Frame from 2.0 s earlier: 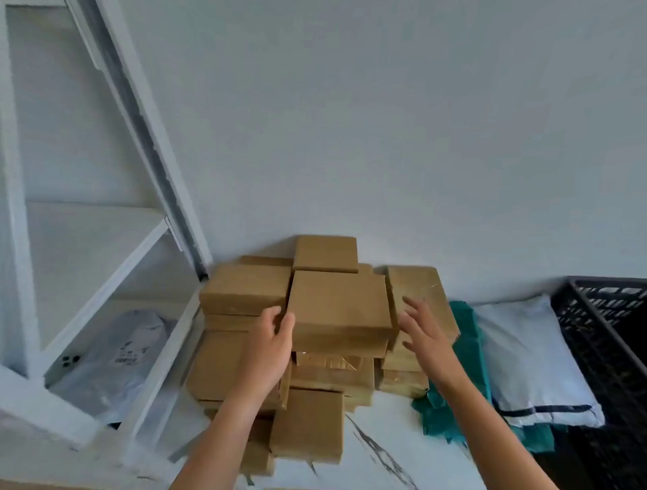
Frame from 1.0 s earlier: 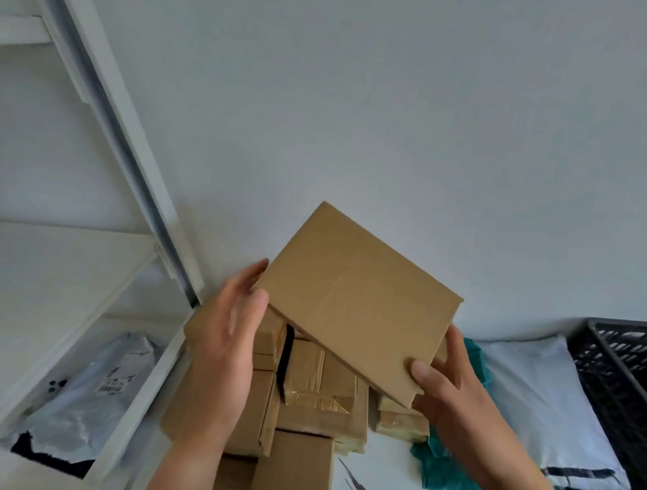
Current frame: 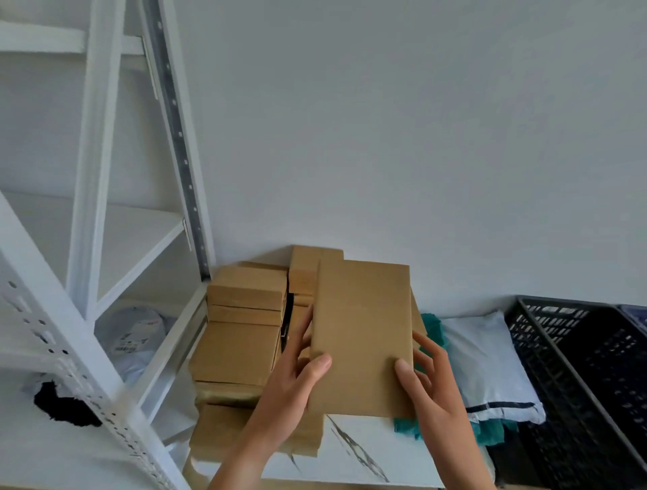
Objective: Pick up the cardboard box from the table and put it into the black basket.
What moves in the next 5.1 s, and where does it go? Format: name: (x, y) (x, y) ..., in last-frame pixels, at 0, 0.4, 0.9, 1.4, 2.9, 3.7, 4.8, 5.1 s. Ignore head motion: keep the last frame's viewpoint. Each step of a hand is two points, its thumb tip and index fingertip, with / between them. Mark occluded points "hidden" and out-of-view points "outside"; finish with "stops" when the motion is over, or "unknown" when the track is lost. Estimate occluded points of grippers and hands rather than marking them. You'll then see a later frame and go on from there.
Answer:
smooth cardboard box with yellow-logo label: (362, 338) (475, 325) (516, 319) (494, 276) (526, 272) (429, 318) outside outside
left hand: (332, 356)/(319, 306) (460, 349)/(430, 294) (543, 369)/(467, 288) (470, 315)/(435, 267) (560, 357)/(456, 276) (410, 325)/(391, 294) outside outside
right hand: (401, 363)/(408, 329) (523, 367)/(521, 299) (572, 351)/(540, 296) (586, 330)/(552, 275) (596, 322)/(611, 257) (503, 367)/(496, 333) outside outside

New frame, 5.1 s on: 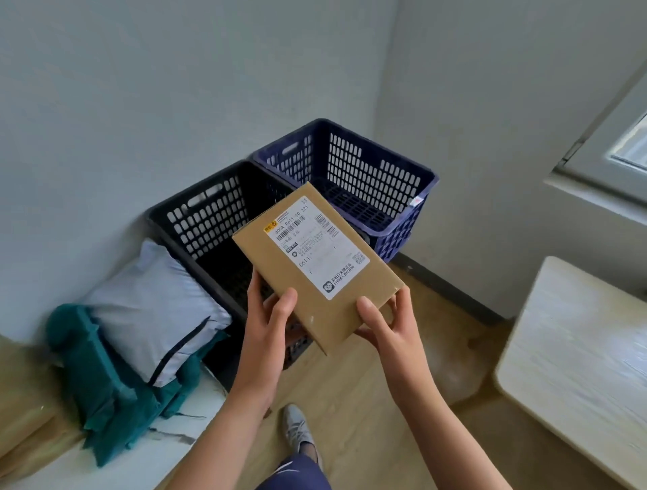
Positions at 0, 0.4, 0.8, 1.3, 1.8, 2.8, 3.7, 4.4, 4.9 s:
smooth cardboard box with yellow-logo label: (317, 266) (271, 193) (236, 219) (212, 245) (216, 246) (223, 256) stops
left hand: (294, 291)/(271, 259) (241, 203)/(246, 195) (230, 232)/(224, 224) (246, 247)/(228, 249) (230, 259)/(213, 250) (211, 188)/(205, 184) (45, 296)/(47, 277) outside outside
right hand: (358, 300)/(372, 275) (305, 201)/(311, 210) (260, 217)/(268, 223) (237, 245)/(241, 248) (243, 257)/(231, 240) (230, 186)/(223, 188) (136, 201)/(117, 210) outside outside

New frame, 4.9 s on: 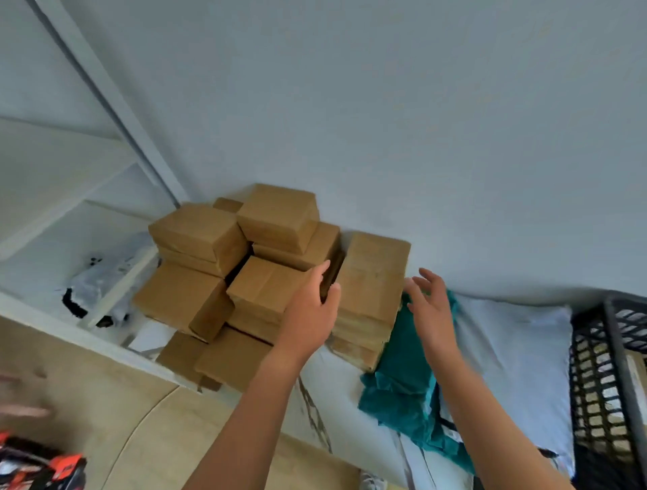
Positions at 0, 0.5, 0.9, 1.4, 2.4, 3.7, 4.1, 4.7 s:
taped cardboard box with yellow-logo label: (372, 278) (373, 277) (378, 276) (363, 188) (423, 188) (370, 199) (379, 229) (358, 297)
left hand: (335, 279)/(329, 257) (356, 274)/(353, 268) (357, 269)/(357, 264) (290, 214)/(295, 176) (309, 246)/(323, 184) (248, 181)/(294, 147) (295, 207)/(307, 140) (243, 315)/(286, 210)
right hand: (407, 278)/(418, 267) (393, 281)/(406, 276) (399, 279)/(401, 288) (371, 233)/(408, 207) (462, 262)/(481, 219) (457, 219)/(441, 189) (434, 220)/(435, 185) (385, 353)/(432, 243)

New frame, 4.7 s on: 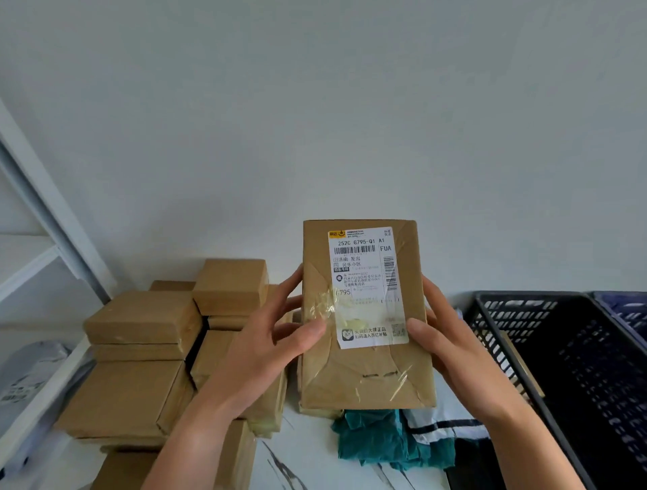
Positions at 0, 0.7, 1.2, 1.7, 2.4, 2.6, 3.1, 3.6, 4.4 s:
taped cardboard box with yellow-logo label: (366, 314) (363, 319) (338, 289) (306, 286) (565, 307) (597, 344) (548, 362) (550, 356) (547, 364)
left hand: (323, 331)/(312, 263) (297, 349)/(296, 274) (306, 302)/(295, 259) (291, 306)/(267, 287) (586, 321)/(551, 301) (594, 341)/(586, 360) (550, 374)/(538, 361) (531, 365)/(536, 357) (572, 346)/(561, 335)
right hand: (410, 329)/(406, 266) (419, 349)/(405, 268) (365, 297)/(366, 254) (349, 312)/(363, 298) (626, 340)/(622, 339) (646, 366)/outside (573, 383)/(577, 396) (567, 375)/(559, 365) (583, 339)/(571, 333)

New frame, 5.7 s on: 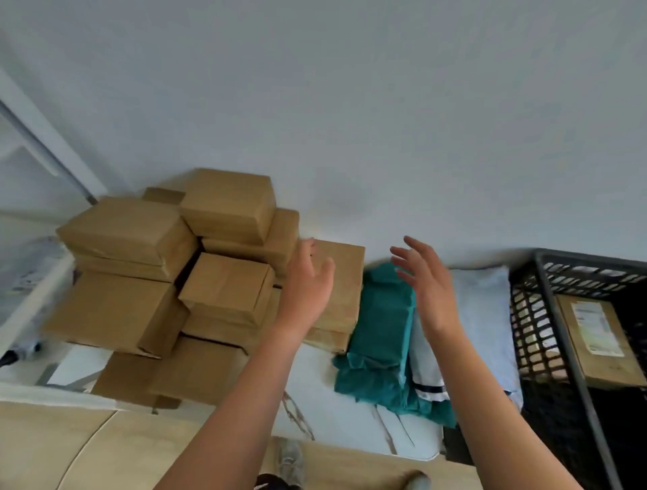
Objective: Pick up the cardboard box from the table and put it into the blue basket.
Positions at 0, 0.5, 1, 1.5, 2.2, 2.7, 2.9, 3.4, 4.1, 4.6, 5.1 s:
taped cardboard box with orange-logo label: (337, 286) (334, 286) (398, 253) (442, 213) (405, 201) (294, 188) (357, 204) (352, 234) (367, 242) (380, 236) (374, 234)
left hand: (328, 256)/(315, 238) (314, 291)/(306, 290) (360, 272)/(361, 264) (356, 327)/(344, 254) (309, 299)/(297, 228) (237, 241)/(269, 232) (268, 254)/(268, 227) (197, 224)/(264, 180) (253, 235)/(302, 189) unknown
right hand: (410, 253)/(401, 241) (352, 296)/(355, 310) (440, 284)/(445, 275) (539, 364)/(563, 293) (471, 300)/(468, 246) (221, 333)/(286, 248) (379, 326)/(416, 264) (413, 317)/(431, 237) (430, 281)/(408, 220) unknown

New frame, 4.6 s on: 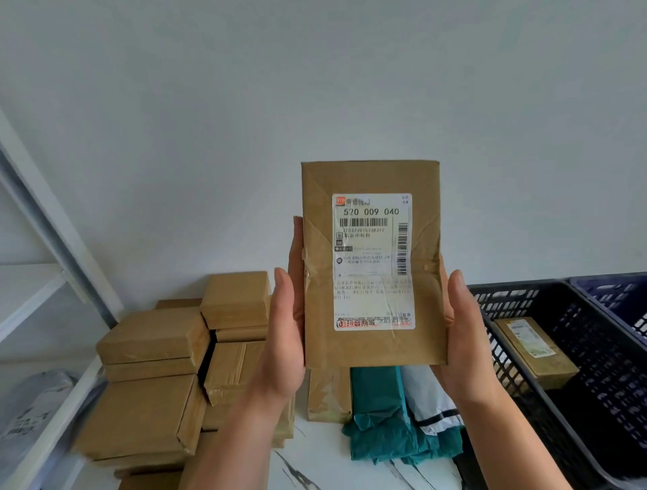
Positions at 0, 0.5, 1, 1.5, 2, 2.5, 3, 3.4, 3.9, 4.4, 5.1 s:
taped cardboard box with orange-logo label: (374, 264) (372, 259) (353, 312) (349, 341) (477, 385) outside outside outside outside (605, 338) (615, 332)
left hand: (300, 265)/(348, 246) (316, 280)/(320, 241) (315, 308)/(317, 282) (333, 347)/(331, 340) (435, 376)/(439, 381) outside outside outside outside/(632, 308) outside/(641, 311) (629, 340)/(616, 342)
right hand: (436, 278)/(395, 246) (424, 283)/(405, 233) (379, 317)/(375, 292) (427, 348)/(427, 343) (538, 418)/(561, 393) outside outside outside outside (628, 357)/(633, 362) (639, 355)/(616, 341)

